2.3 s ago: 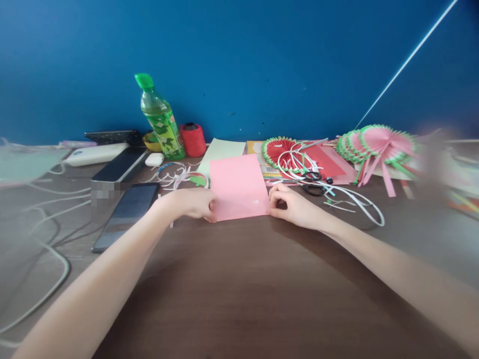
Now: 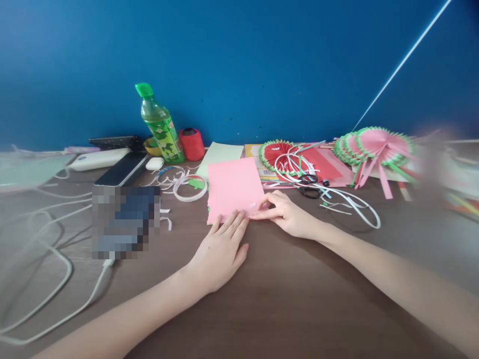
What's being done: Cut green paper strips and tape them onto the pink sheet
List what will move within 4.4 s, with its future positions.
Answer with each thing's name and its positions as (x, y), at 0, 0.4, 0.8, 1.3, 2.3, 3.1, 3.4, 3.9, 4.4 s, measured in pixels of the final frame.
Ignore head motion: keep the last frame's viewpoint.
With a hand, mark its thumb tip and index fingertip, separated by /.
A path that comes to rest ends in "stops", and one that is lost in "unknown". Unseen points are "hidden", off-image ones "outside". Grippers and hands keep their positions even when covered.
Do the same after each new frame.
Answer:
pink paper sheet with green edge strips: (235, 189) (236, 189) (236, 189) (235, 190) (239, 168) (254, 253) (254, 257) stops
left hand: (245, 244)/(249, 219) (244, 244)/(242, 217) (244, 244)/(243, 217) (234, 235)/(238, 215) (211, 152)/(213, 153) (219, 201)/(223, 203) (224, 204)/(228, 203) (224, 204)/(229, 207) (219, 204)/(229, 209)
right hand: (266, 214)/(249, 220) (269, 215)/(256, 222) (280, 212)/(265, 221) (281, 213)/(269, 222) (280, 150)/(281, 154) (262, 195)/(262, 198) (251, 201)/(250, 202) (257, 201)/(247, 207) (257, 200)/(248, 207)

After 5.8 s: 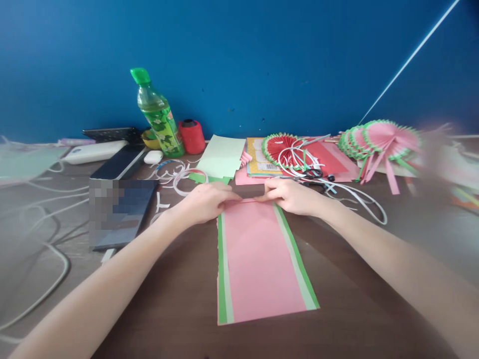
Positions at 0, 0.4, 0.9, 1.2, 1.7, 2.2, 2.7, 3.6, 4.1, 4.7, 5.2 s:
pink paper sheet with green edge strips: (260, 257) (260, 257) (259, 258) (259, 259) (261, 262) (262, 268) (262, 218) (246, 191) stops
left hand: (219, 201)/(239, 201) (218, 203)/(238, 205) (219, 212)/(232, 208) (237, 204)/(234, 210) (226, 205)/(222, 205) (226, 208)/(228, 210) (227, 176)/(228, 179) (235, 217)/(231, 217) (233, 225)/(232, 225) (233, 227)/(232, 225) (234, 226)/(242, 224)
right hand: (278, 195)/(254, 204) (278, 197)/(257, 205) (276, 201)/(261, 206) (265, 201)/(258, 207) (264, 201)/(263, 202) (264, 204)/(263, 202) (275, 168)/(269, 172) (272, 217)/(273, 216) (271, 221)/(272, 217) (271, 223)/(276, 218) (269, 221)/(269, 218)

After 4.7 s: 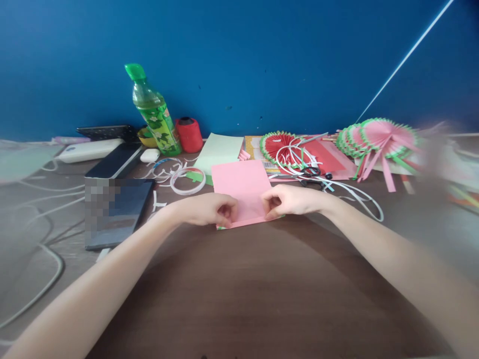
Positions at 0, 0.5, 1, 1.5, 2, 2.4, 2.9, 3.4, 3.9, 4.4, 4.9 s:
pink paper sheet with green edge strips: (244, 193) (244, 193) (243, 193) (243, 193) (243, 194) (243, 193) (244, 193) (244, 194) (243, 192) (260, 164) (261, 243)
left hand: (230, 225)/(229, 224) (231, 224)/(240, 223) (222, 227)/(240, 223) (222, 227)/(240, 222) (223, 227)/(240, 222) (224, 227)/(247, 223) (218, 225)/(244, 229) (217, 224)/(221, 227) (224, 222)/(224, 223) (221, 156)/(223, 160) (225, 177)/(226, 179)
right hand: (268, 221)/(273, 216) (267, 220)/(267, 216) (267, 221)/(268, 219) (274, 218)/(267, 219) (279, 216)/(269, 217) (281, 216)/(260, 221) (282, 215)/(262, 226) (267, 225)/(264, 226) (274, 213)/(264, 220) (302, 149)/(291, 152) (274, 180)/(267, 177)

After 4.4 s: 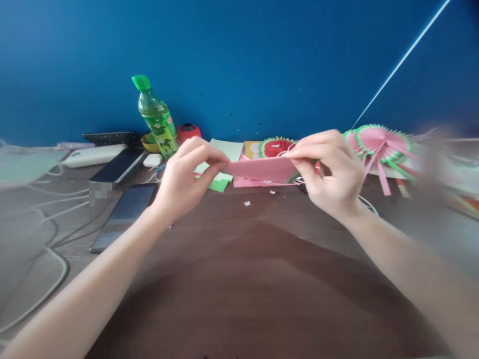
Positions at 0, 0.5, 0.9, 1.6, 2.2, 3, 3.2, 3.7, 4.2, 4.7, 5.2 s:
pink paper sheet with green edge strips: (258, 171) (261, 244) (258, 268) (254, 257) (255, 252) (255, 253) (255, 253) (258, 256) (261, 257) (261, 258) (261, 262)
left hand: (223, 164)/(225, 167) (226, 182)/(227, 183) (222, 208)/(225, 211) (220, 206)/(225, 207) (218, 204)/(225, 205) (217, 202)/(237, 204) (220, 202)/(239, 205) (224, 207)/(236, 209) (219, 212)/(230, 213) (230, 214)/(241, 209) (229, 208)/(235, 206)
right hand: (296, 157)/(286, 161) (272, 185)/(266, 182) (268, 209)/(258, 212) (266, 204)/(261, 206) (270, 202)/(265, 206) (275, 200)/(254, 204) (277, 199)/(250, 204) (274, 200)/(250, 207) (279, 199)/(254, 208) (276, 214)/(258, 207) (264, 207)/(263, 204)

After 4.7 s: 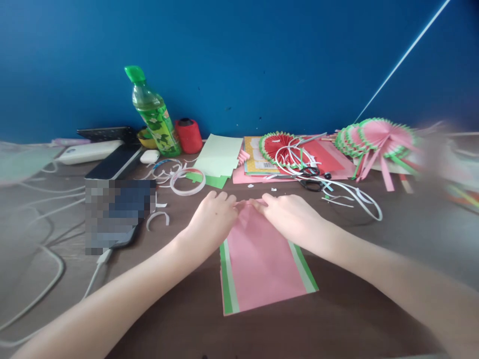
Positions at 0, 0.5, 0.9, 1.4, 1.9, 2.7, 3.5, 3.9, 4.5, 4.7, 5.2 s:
pink paper sheet with green edge strips: (261, 256) (262, 260) (259, 258) (255, 204) (260, 191) (247, 159) (242, 182) (244, 185) stops
left hand: (229, 211)/(240, 206) (228, 205)/(235, 203) (226, 204)/(231, 207) (226, 179)/(228, 182) (218, 174)/(238, 162) (227, 182)/(241, 153) (236, 200)/(233, 206) (231, 207)/(229, 207) (233, 214)/(227, 213) stops
right hand: (276, 211)/(258, 203) (265, 204)/(263, 201) (260, 203)/(257, 204) (282, 165)/(266, 163) (282, 167)/(272, 170) (278, 171)/(258, 149) (262, 201)/(263, 200) (265, 201)/(268, 203) (266, 208)/(270, 204) (266, 208)/(272, 204) (265, 208)/(274, 204)

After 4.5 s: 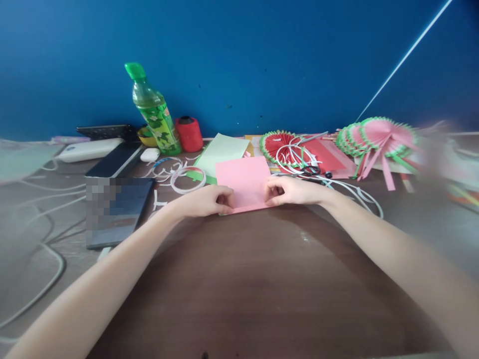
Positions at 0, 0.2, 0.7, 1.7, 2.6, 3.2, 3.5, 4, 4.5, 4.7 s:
left hand: (233, 212)/(227, 211) (234, 213)/(228, 211) (234, 214)/(229, 211) (234, 210)/(249, 209) (230, 208)/(249, 213) (231, 210)/(247, 215) (232, 210)/(246, 197) (232, 203)/(229, 207) (231, 212)/(229, 210) (227, 207)/(227, 212)
right hand: (266, 206)/(271, 203) (266, 206)/(273, 202) (266, 207)/(275, 202) (268, 206)/(275, 203) (280, 204)/(257, 210) (282, 203)/(259, 213) (276, 204)/(259, 206) (274, 205)/(273, 204) stops

